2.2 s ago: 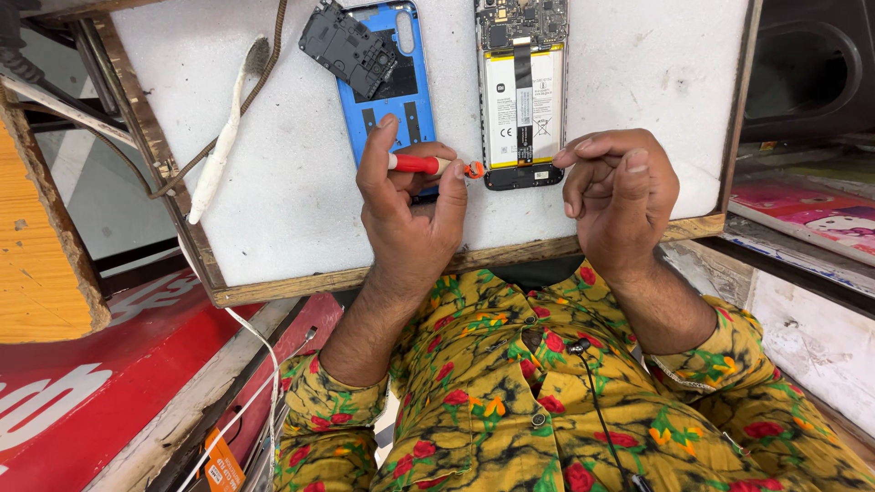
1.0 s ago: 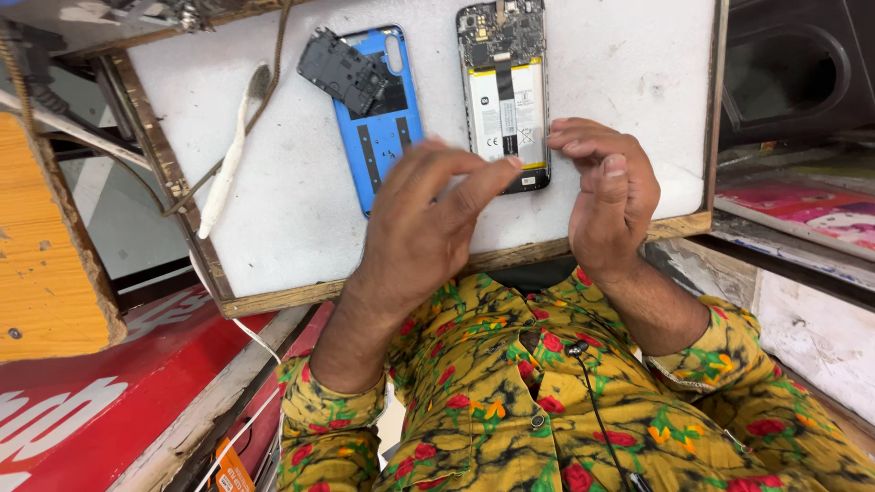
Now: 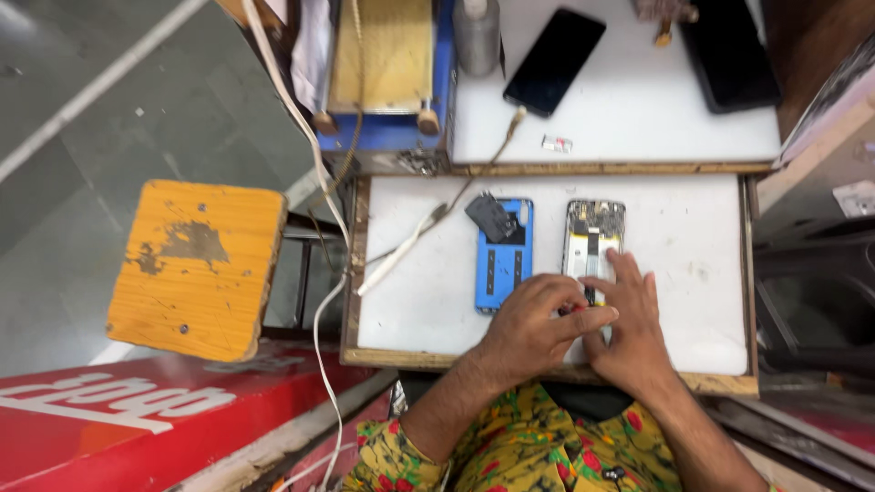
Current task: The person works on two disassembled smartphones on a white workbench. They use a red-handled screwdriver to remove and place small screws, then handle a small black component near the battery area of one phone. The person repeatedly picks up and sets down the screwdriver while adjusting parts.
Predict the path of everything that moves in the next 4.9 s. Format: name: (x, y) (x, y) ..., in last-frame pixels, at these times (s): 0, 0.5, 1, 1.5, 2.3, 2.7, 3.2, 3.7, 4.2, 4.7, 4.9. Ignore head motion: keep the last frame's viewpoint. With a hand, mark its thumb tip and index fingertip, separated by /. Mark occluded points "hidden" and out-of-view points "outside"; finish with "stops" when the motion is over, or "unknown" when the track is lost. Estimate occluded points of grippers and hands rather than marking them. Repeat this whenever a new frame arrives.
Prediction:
red-handled screwdriver: (574, 310) hidden hidden hidden hidden (459, 280) (469, 300) (462, 303) (474, 303) (456, 279) (382, 233)
left hand: (585, 327)/(620, 313) (568, 308)/(600, 291) (568, 311)/(597, 286) (565, 313)/(590, 293) (565, 311)/(596, 297) (473, 284)/(444, 259) (473, 303)/(449, 270) (472, 307)/(436, 274) (482, 310)/(440, 273) (467, 279)/(425, 266) (399, 229)/(357, 234)
right hand: (596, 325)/(592, 279) (580, 320)/(599, 268) (577, 325)/(598, 289) (581, 318)/(596, 297) (583, 315)/(601, 297) (579, 327)/(594, 308) (578, 328)/(594, 305) (597, 320)/(599, 308) (594, 322)/(594, 312) (590, 328)/(587, 316) (590, 324)/(587, 315)

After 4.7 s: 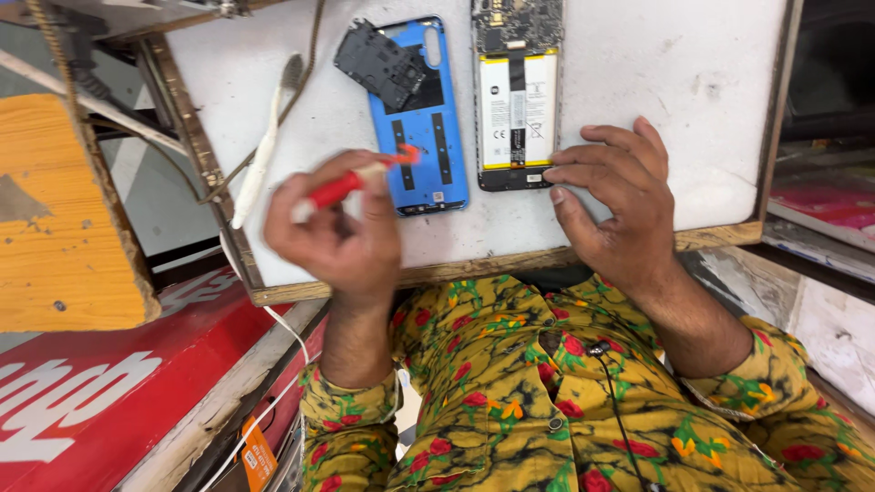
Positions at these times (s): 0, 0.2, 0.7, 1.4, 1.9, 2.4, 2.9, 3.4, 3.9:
red-handled screwdriver: (355, 180) (206, 139) (186, 68) (200, 73) (201, 74) (284, 152) (405, 208) (423, 208) (475, 179)
left hand: (374, 174)/(297, 176) (235, 122)/(160, 156) (210, 67)/(170, 99) (218, 70)/(196, 114) (218, 69)/(199, 103) (311, 149)/(241, 163) (419, 208)/(361, 182) (441, 205)/(372, 176) (500, 180)/(436, 140)
right hand: (559, 191)/(554, 178) (559, 186)/(554, 177) (563, 183)/(557, 175) (566, 180)/(560, 173) (566, 177)/(561, 171) (566, 180)/(561, 171) (565, 183)/(559, 174) (578, 179)/(569, 165) (594, 180)/(576, 160)

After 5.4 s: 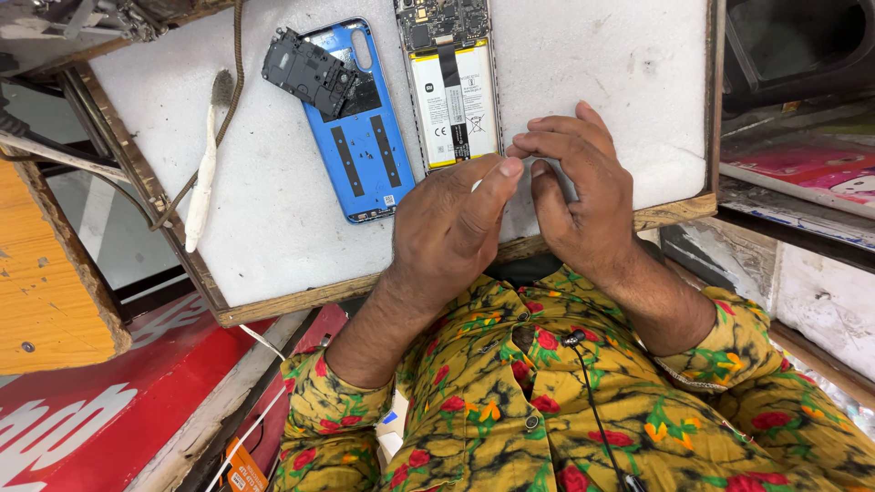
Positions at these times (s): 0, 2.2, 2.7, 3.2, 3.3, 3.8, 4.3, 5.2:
red-handled screwdriver: (477, 186) (517, 196) (411, 203) (325, 210) (333, 207) (370, 203) (436, 193) (462, 227)
left hand: (506, 183)/(513, 158) (519, 212)/(569, 193) (479, 186)/(470, 168) (342, 206)/(270, 191) (348, 204)/(279, 189) (394, 203)/(306, 174) (459, 200)/(385, 150) (500, 223)/(436, 218)

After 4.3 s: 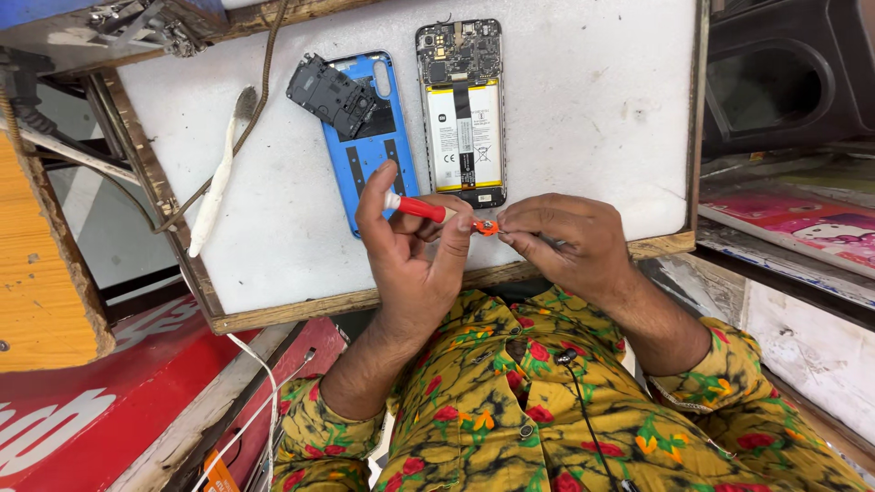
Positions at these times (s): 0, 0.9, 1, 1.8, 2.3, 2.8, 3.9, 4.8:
red-handled screwdriver: (440, 213) (467, 245) (466, 245) (429, 233) (430, 228) (462, 230) (472, 224) (477, 220)
left hand: (461, 221)/(395, 171) (500, 244)/(448, 234) (497, 242)/(444, 232) (464, 224)/(403, 224) (464, 219)/(409, 217) (472, 247)/(496, 234) (478, 239)/(516, 226) (480, 233)/(520, 215)
right hand: (506, 235)/(507, 220) (512, 232)/(516, 225) (511, 232)/(517, 225) (513, 223)/(510, 191) (527, 209)/(515, 194) (533, 207)/(516, 196) (460, 316)/(463, 298) (570, 301)/(538, 278)

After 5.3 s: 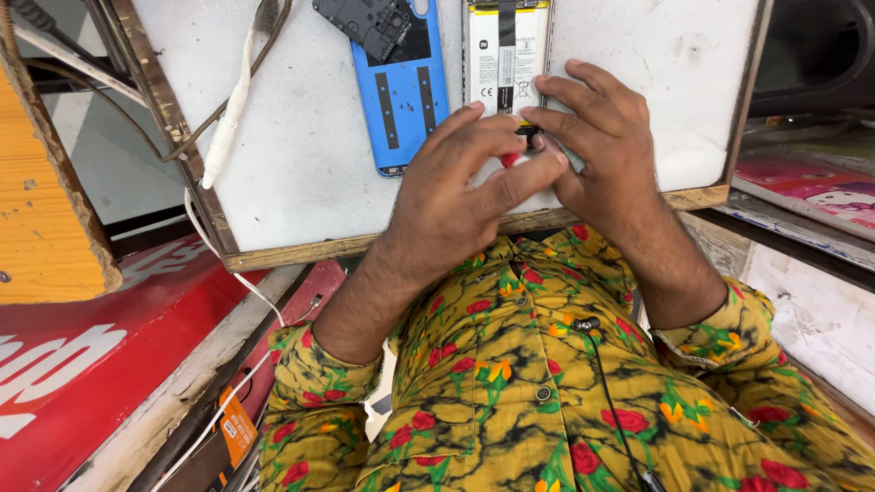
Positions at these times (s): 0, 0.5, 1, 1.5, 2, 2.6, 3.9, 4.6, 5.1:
red-handled screwdriver: (510, 159) (505, 153) (350, 130) (355, 133) (426, 105) (442, 120) (501, 136) stops
left hand: (520, 175)/(561, 160) (506, 170)/(525, 153) (369, 129)/(291, 108) (384, 128)/(293, 98) (454, 107)/(375, 53) (471, 122)/(402, 80) (514, 159)/(549, 135) (504, 154)/(547, 120) (511, 156)/(550, 127)

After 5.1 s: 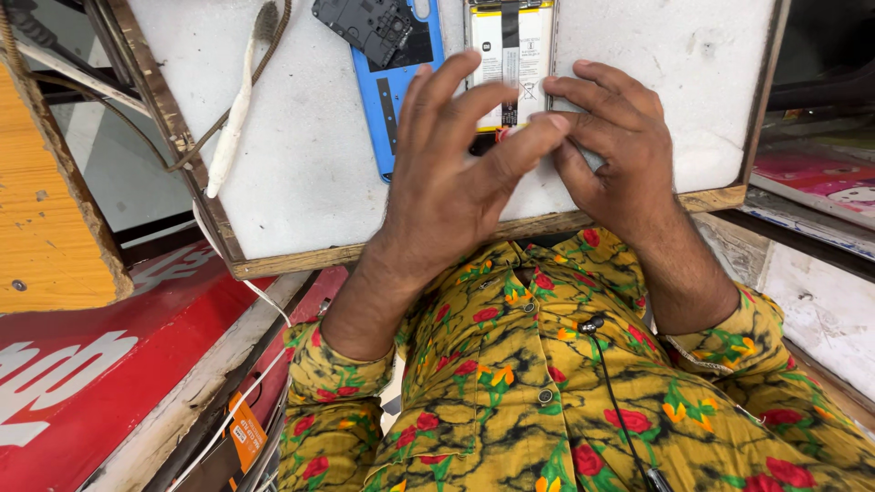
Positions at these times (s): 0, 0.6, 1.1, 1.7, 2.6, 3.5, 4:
red-handled screwdriver: (503, 134) (518, 150) (353, 126) (388, 118) (470, 122) (503, 138) (550, 141)
left hand: (517, 160)/(557, 131) (532, 167)/(574, 143) (374, 125)/(296, 95) (404, 118)/(337, 83) (485, 134)/(428, 77) (534, 149)/(543, 113) (552, 161)/(597, 133)
right hand: (557, 141)/(539, 118) (559, 141)/(542, 115) (557, 136)/(542, 117) (561, 135)/(543, 116) (583, 129)/(573, 79) stops

